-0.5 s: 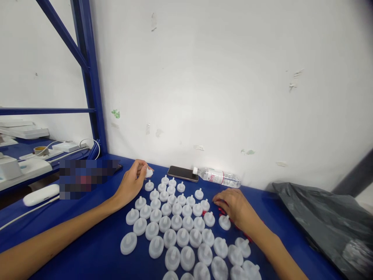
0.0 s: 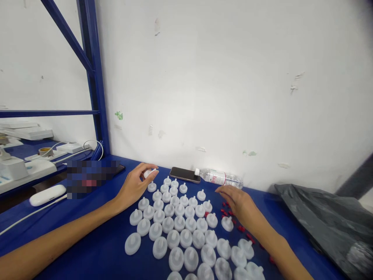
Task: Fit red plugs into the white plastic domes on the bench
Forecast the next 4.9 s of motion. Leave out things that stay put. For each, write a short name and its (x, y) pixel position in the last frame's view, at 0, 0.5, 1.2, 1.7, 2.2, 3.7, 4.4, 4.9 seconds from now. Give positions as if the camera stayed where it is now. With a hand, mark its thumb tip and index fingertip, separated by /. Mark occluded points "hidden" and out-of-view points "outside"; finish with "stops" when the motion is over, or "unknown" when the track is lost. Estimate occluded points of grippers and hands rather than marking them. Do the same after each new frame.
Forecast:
white plastic dome: (149, 173) (146, 170) (151, 170) (152, 170) (161, 180) (174, 211) (157, 184) (144, 171)
left hand: (157, 170)/(157, 168) (150, 169)/(153, 172) (158, 173)/(155, 164) (157, 172)/(159, 166) (159, 188)/(171, 175) (174, 230)/(185, 201) (165, 187)/(167, 181) (152, 169)/(151, 169)
right hand: (224, 194)/(215, 193) (223, 193)/(215, 191) (221, 194)/(215, 193) (224, 192)/(215, 191) (212, 202)/(202, 196) (178, 278)/(169, 234) (220, 194)/(211, 187) (214, 198)/(209, 199)

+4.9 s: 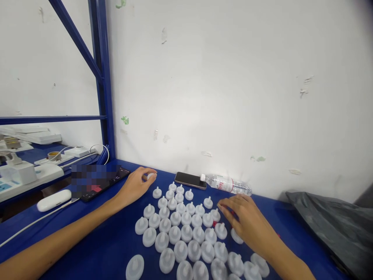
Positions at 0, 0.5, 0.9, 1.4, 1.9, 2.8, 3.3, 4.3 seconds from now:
white plastic dome: (150, 177) (154, 186) stops
white plastic dome: (157, 193) (157, 193) (157, 192) (169, 192) (179, 233) (183, 243) (182, 236) (156, 193)
small red plug: hidden hidden hidden (223, 198) (190, 237) (194, 244) (194, 237) (156, 187)
left hand: (158, 174)/(156, 175) (156, 177)/(156, 178) (160, 194)/(160, 192) (168, 199)/(174, 187) (178, 239)/(185, 225) (186, 262)/(199, 230) (185, 249)/(193, 232) (159, 192)/(157, 191)
right hand: (223, 206)/(217, 207) (235, 206)/(231, 209) (233, 207)/(232, 214) (227, 202)/(220, 198) (190, 238)/(191, 237) (198, 242)/(194, 254) (195, 239)/(192, 251) (214, 211)/(205, 199)

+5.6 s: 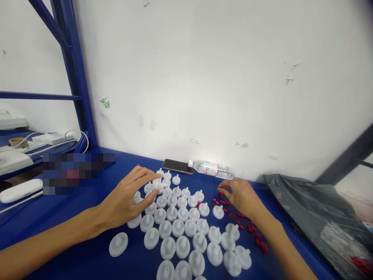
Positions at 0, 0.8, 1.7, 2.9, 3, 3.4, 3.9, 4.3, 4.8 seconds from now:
white plastic dome: (157, 185) (158, 188) (163, 208) (161, 219) (161, 219) (156, 201) (129, 170) (128, 176) hidden
small red plug: hidden (201, 181) (176, 205) (173, 217) (173, 216) (167, 198) (133, 169) (131, 172) hidden
left hand: (155, 189)/(163, 177) (156, 193)/(165, 181) (162, 219)/(170, 198) (163, 232)/(173, 206) (162, 233)/(173, 207) (158, 201)/(166, 195) (134, 172)/(131, 170) (131, 176)/(129, 174) (139, 166)/(135, 170)
right hand: (220, 188)/(218, 189) (207, 183)/(202, 182) (175, 210)/(178, 208) (179, 215)/(179, 230) (179, 218)/(179, 232) (179, 209)/(175, 213) (203, 188)/(198, 184) (212, 185)/(209, 186) (208, 189)/(201, 187)

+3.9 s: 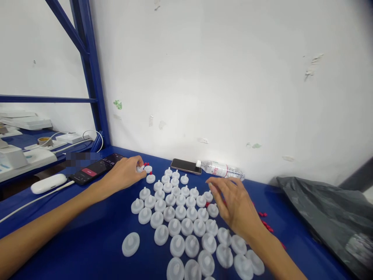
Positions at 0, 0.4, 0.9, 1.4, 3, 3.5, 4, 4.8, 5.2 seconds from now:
white plastic dome: (140, 167) (139, 173) hidden hidden (137, 176) stops
white plastic dome: (208, 196) (208, 196) (208, 196) (213, 189) (170, 195) stops
small red plug: (144, 166) (142, 169) hidden hidden (137, 170) stops
left hand: (145, 170)/(142, 168) (142, 174)/(140, 171) (150, 165)/(146, 168) (152, 164)/(149, 170) (167, 200)/(179, 188) stops
right hand: (213, 187)/(207, 184) (222, 185)/(219, 186) (218, 189)/(210, 187) (218, 188)/(209, 188) (224, 197)/(222, 200) unknown

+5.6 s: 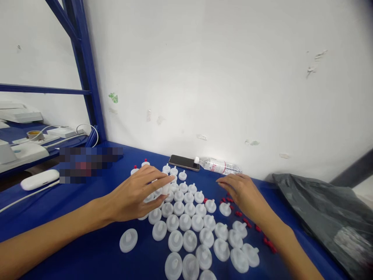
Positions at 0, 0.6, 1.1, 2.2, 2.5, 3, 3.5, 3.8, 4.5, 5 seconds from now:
white plastic dome: (166, 187) (162, 187) (163, 187) (153, 161) (156, 162) (156, 164) (153, 163) (158, 170) (157, 169) (167, 160)
left hand: (163, 192)/(176, 181) (158, 190)/(173, 175) (161, 190)/(174, 177) (154, 170)/(158, 158) (156, 171)/(160, 158) (156, 172)/(160, 160) (154, 171)/(157, 160) (157, 177)/(161, 165) (157, 176)/(161, 165) (168, 167)/(173, 159)
right hand: (222, 182)/(216, 183) (225, 178)/(218, 177) (224, 180)/(215, 174) (253, 185)/(245, 175) (249, 185)/(242, 176) (250, 185)/(244, 178) (246, 185)/(241, 180) (242, 187)/(237, 182) (245, 185)/(241, 181) (217, 164)/(217, 162)

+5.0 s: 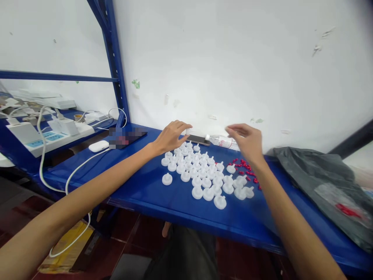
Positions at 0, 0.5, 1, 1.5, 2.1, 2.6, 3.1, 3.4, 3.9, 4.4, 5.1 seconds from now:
white plastic dome: (188, 131) (192, 135) (197, 138) (197, 140) (196, 139) (199, 144) (223, 127) (227, 127) (184, 132) (154, 143) (157, 153)
small red plug: hidden (202, 136) (205, 136) (205, 139) (204, 139) (214, 135) (222, 132) (227, 130) (191, 135) (157, 140) hidden
left hand: (188, 136)/(192, 130) (194, 140)/(196, 133) (197, 143)/(201, 135) (197, 145)/(201, 136) (199, 146)/(200, 136) (201, 146)/(204, 138) (176, 131)/(180, 131) (167, 122)/(171, 124) (186, 139)/(193, 131) (159, 145)/(159, 142) (162, 146)/(163, 146)
right hand: (226, 131)/(226, 131) (204, 136)/(203, 136) (204, 135)/(204, 136) (206, 140)/(205, 138) (207, 141)/(204, 139) (200, 147)/(194, 141) (217, 128)/(215, 126) (223, 128)/(219, 128) (180, 125)/(180, 123) (234, 143)/(231, 147) (231, 159)/(230, 163)

